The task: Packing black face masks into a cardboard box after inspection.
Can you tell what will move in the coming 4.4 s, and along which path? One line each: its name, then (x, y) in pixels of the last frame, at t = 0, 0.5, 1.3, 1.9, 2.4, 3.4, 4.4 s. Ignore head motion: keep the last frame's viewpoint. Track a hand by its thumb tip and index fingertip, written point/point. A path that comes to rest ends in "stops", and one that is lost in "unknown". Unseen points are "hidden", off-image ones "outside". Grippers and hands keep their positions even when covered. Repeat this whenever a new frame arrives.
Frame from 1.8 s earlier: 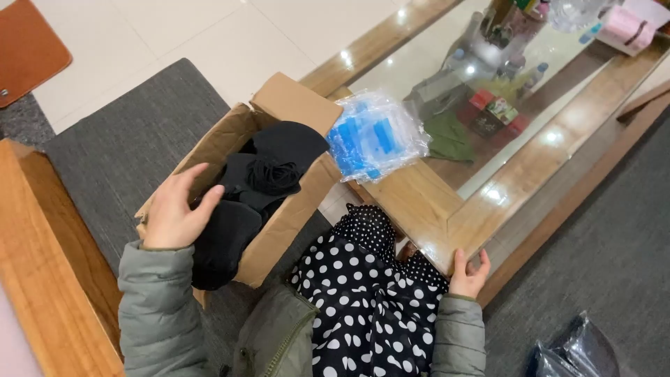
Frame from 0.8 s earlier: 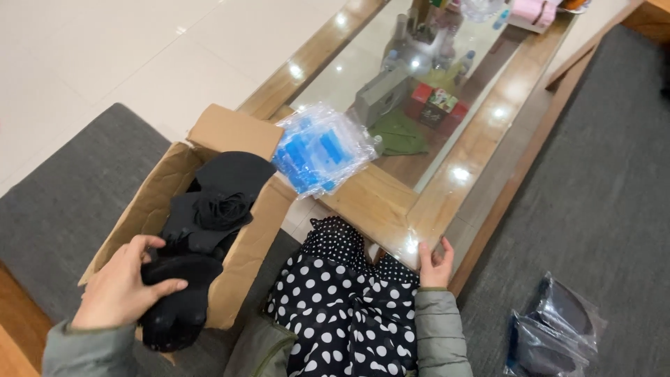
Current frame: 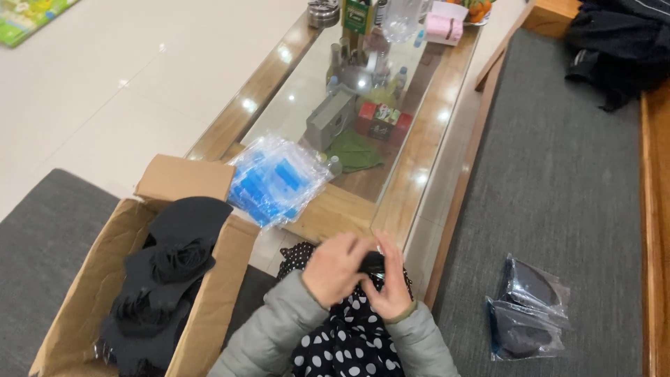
stack of black face masks: (371, 264) (368, 240) (370, 240) (363, 239) (342, 246) (319, 245) (316, 242)
left hand: (370, 273)/(376, 243) (367, 248)/(374, 218) (364, 249)/(382, 218) (367, 268)/(367, 260) (353, 256)/(350, 246) (332, 254)/(326, 241) (320, 251)/(314, 233)
right hand: (365, 273)/(377, 235) (370, 248)/(377, 236) (376, 252)/(380, 231) (378, 250)/(389, 230) (364, 259)/(377, 235) (395, 238)/(399, 243) (522, 350)/(527, 348)

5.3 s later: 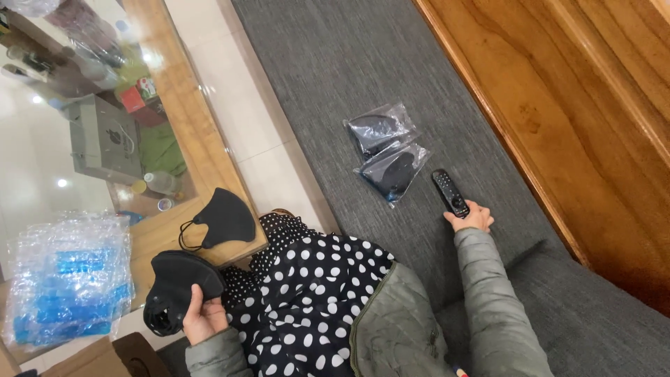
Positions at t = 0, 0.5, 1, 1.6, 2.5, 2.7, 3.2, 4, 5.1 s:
stack of black face masks: (182, 289) (184, 286) (191, 292) (182, 292) (182, 291) (182, 290) (198, 286) (177, 297) (180, 300)
black remote control: (451, 195) (449, 191) (451, 206) (445, 199) (446, 197) (446, 198) (432, 211) stops
left hand: (192, 289)/(180, 277) (197, 286)/(184, 275) (204, 291)/(188, 280) (197, 291)/(187, 282) (197, 290)/(186, 280) (197, 290)/(188, 278) (212, 288)/(200, 275) (212, 276)/(190, 274) (193, 294)/(181, 293)
right hand: (446, 214)/(463, 202) (448, 190)/(457, 189) (450, 201)/(461, 203) (443, 193)/(454, 194) (444, 191)/(455, 193) (448, 190)/(464, 192) (241, 252)/(232, 249) (205, 285)/(182, 264) (247, 215)/(252, 210)

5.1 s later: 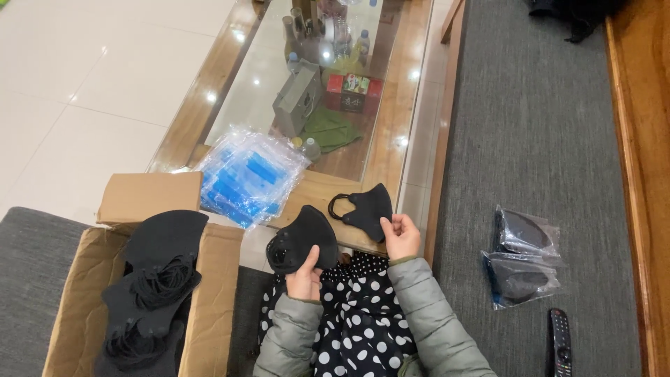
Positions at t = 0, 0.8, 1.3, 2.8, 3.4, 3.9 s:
stack of black face masks: (304, 243) (318, 245) (330, 250) (296, 244) (309, 245) (314, 246)
left hand: (320, 246)/(303, 238) (333, 251)/(321, 235) (343, 254)/(334, 237) (305, 248)/(290, 236) (321, 249)/(306, 237) (326, 249)/(309, 234)
right hand: (383, 219)/(388, 219) (381, 220)/(389, 209) (363, 224)/(367, 204) (378, 222)/(382, 220) (379, 226)/(381, 214) (378, 225)/(379, 214)

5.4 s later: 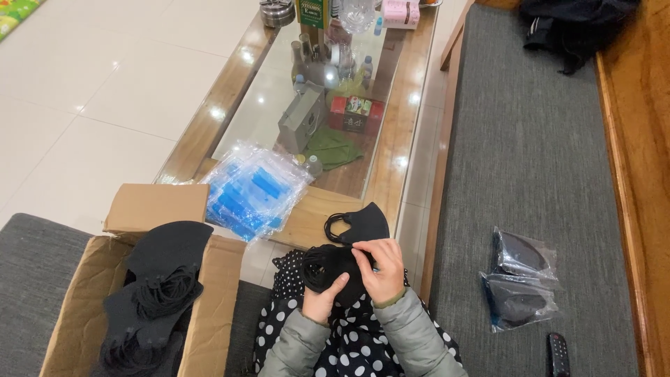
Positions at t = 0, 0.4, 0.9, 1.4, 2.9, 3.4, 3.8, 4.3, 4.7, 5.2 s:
stack of black face masks: (333, 271) (318, 264) (315, 263) (304, 258) (310, 265) (311, 268) (305, 264) (305, 266) (304, 261) (304, 261)
black face mask: hidden hidden (335, 249) (365, 228) (370, 222) (370, 222) (370, 222) (370, 222) hidden hidden
black face mask: hidden hidden hidden hidden hidden hidden (322, 250) (343, 235) (363, 228) (363, 226)
left hand: (346, 275)/(336, 255) (333, 267)/(321, 251) (332, 268)/(322, 250) (318, 261)/(302, 251) (322, 271)/(311, 254) (326, 273)/(319, 256) (318, 270)/(312, 253) (317, 270)/(305, 252) stops
right hand: (356, 249)/(354, 248) (344, 264)/(347, 250) (349, 261)/(350, 256) (381, 240)/(383, 239) (335, 243)/(338, 221) (329, 250)/(329, 248) (326, 267)/(327, 259) (357, 246)/(363, 239) (379, 234)/(385, 227) (378, 236)/(388, 224)

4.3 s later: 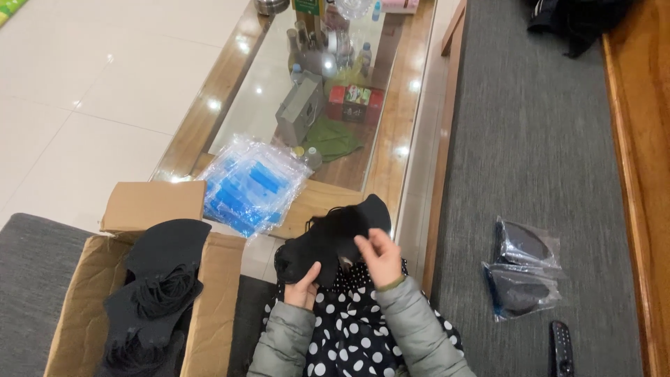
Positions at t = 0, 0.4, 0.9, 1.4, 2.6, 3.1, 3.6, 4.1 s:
black face mask: (343, 229) (363, 221) (364, 219) (362, 219) (364, 219) (364, 219) hidden hidden
black face mask: hidden hidden hidden hidden hidden (321, 245) (357, 217) (360, 220)
left hand: (318, 265)/(306, 247) (315, 265)/(302, 247) (313, 266)/(301, 247) (314, 265)/(302, 247) (325, 268)/(321, 254) (319, 267)/(311, 248) (302, 261)/(300, 249) (311, 264)/(302, 248)
right hand: (358, 240)/(364, 234) (380, 227)/(386, 220) (379, 229)/(389, 217) (377, 229)/(387, 215) (325, 250)/(329, 246) (328, 258)/(328, 249) (370, 226)/(377, 220) (376, 230)/(383, 217)

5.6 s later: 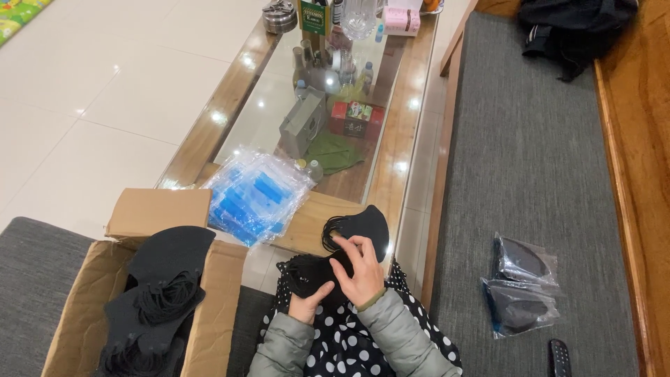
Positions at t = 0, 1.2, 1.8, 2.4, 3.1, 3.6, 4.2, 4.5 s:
stack of black face masks: (315, 275) (305, 273) (301, 267) (304, 268) (312, 271) (315, 275) (314, 276) (306, 271)
black face mask: hidden (325, 257) (362, 232) stops
left hand: (332, 283)/(323, 263) (319, 278)/(309, 259) (310, 275)/(300, 258) (312, 276)/(300, 257) (321, 277)/(311, 258) (330, 282)/(322, 260) (328, 282)/(323, 263) (317, 275)/(309, 258)
right hand: (334, 259)/(336, 238) (335, 269)/(332, 261) (376, 247)/(382, 237) (375, 247)/(378, 234) (363, 247)/(361, 237) (333, 259)/(332, 241) (330, 266)/(329, 248) (324, 279)/(326, 266)

